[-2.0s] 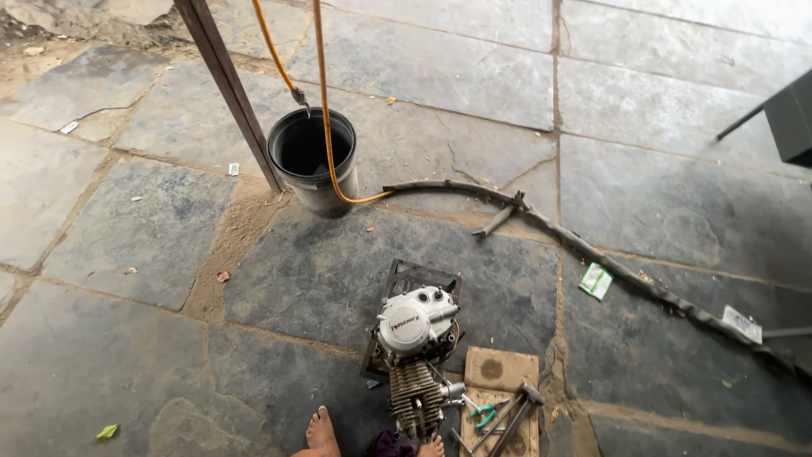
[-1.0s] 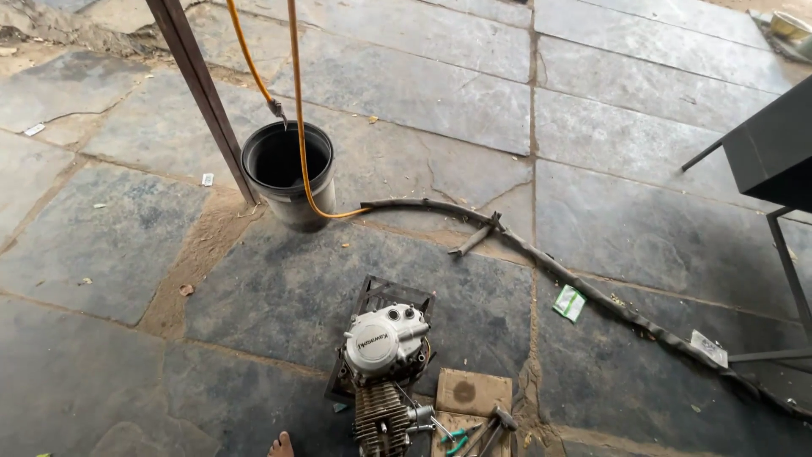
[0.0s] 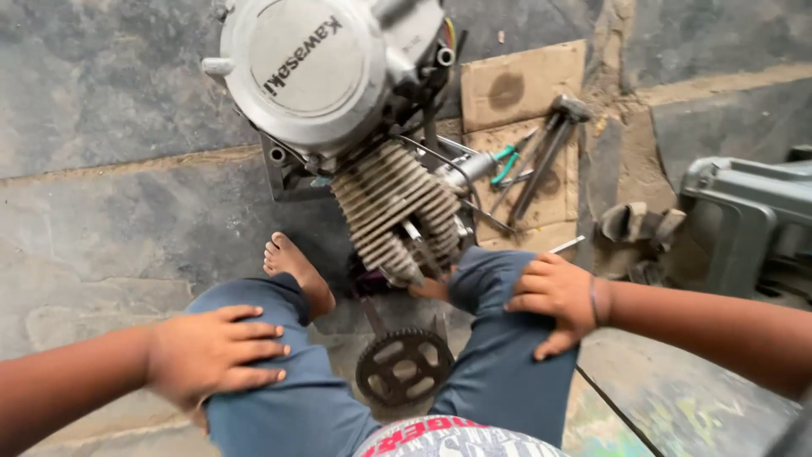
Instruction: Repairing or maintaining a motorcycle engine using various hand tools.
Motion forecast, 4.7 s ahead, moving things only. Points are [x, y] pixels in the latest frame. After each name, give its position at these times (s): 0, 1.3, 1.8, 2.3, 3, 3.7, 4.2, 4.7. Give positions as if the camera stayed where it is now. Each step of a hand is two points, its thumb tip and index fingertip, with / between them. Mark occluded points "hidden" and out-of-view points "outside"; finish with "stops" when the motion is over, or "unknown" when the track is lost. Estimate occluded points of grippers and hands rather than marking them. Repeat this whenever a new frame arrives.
long silver ring spanner: [485, 177] [485, 177] [485, 177] [485, 177] [460, 175] [498, 274] outside outside
left hand: [200, 434]/[284, 376] [283, 430]/[325, 356] [383, 285]/[383, 260] [392, 314]/[400, 263] [396, 317]/[408, 267] unknown
right hand: [538, 357]/[508, 307] [569, 316]/[559, 309] [498, 263]/[504, 257] [470, 223]/[474, 213] [476, 187]/[478, 179] unknown

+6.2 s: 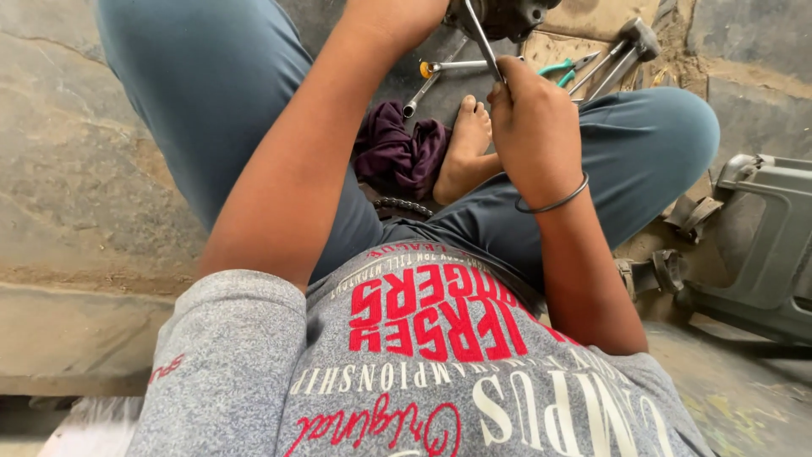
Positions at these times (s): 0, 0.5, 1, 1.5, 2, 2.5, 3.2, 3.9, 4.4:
long silver ring spanner: [481, 41] [495, 45] [481, 48] [458, 32] [449, 37] [470, 57] [530, 10] outside outside
right hand: [496, 85]/[499, 63] [504, 74]/[501, 73] [471, 62]/[467, 86] [443, 43]/[436, 66] [431, 58]/[428, 84] [480, 42]/[456, 76] outside outside outside

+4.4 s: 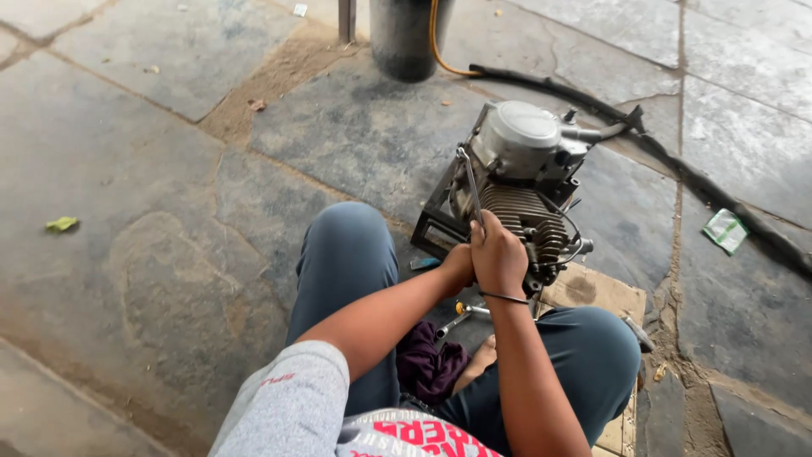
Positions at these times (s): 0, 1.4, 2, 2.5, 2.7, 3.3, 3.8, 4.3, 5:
long silver ring spanner: [475, 198] [480, 204] [525, 235] [530, 275] [534, 297] [489, 315] [482, 298] [470, 281] [472, 302]
right hand: [474, 223]/[484, 214] [483, 241]/[490, 233] [499, 253]/[508, 253] [501, 269]/[505, 268] [503, 284]/[501, 285] [491, 339]/[479, 332] [477, 334]/[466, 309] [449, 317]/[451, 294] [459, 299]/[464, 294]

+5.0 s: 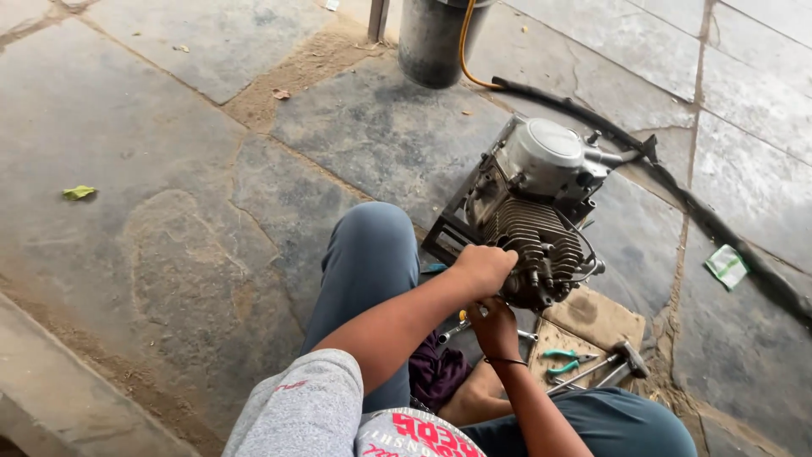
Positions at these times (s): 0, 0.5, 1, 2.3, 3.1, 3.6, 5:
long silver ring spanner: [483, 308] [480, 310] [478, 307] [494, 302] [489, 290] [481, 294] [486, 296]
right hand: [471, 304]/[475, 299] [474, 307]/[478, 305] [473, 306]/[476, 302] [490, 319]/[506, 295] [484, 293]/[482, 295] [475, 288]/[474, 299] [474, 294]/[473, 298]

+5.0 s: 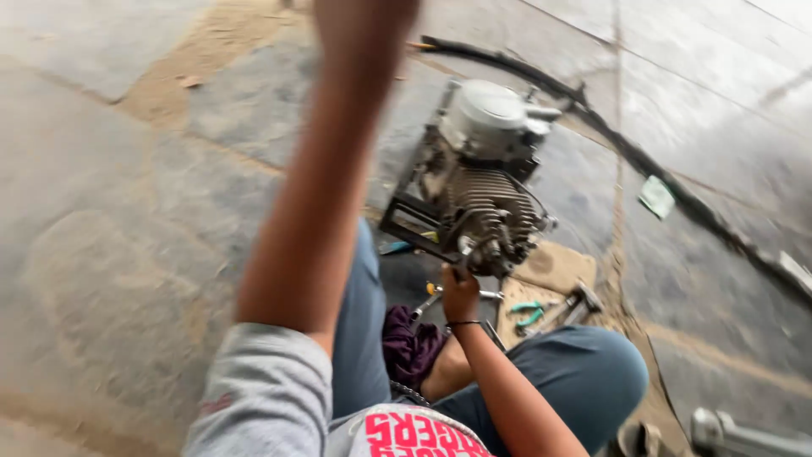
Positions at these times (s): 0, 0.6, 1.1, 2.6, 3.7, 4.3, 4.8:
right hand: [448, 269]/[447, 273] [445, 269]/[449, 263] [443, 267]/[446, 264] [445, 274]/[455, 264] [443, 279]/[450, 267] [448, 284]/[455, 278] [448, 288]/[449, 282]

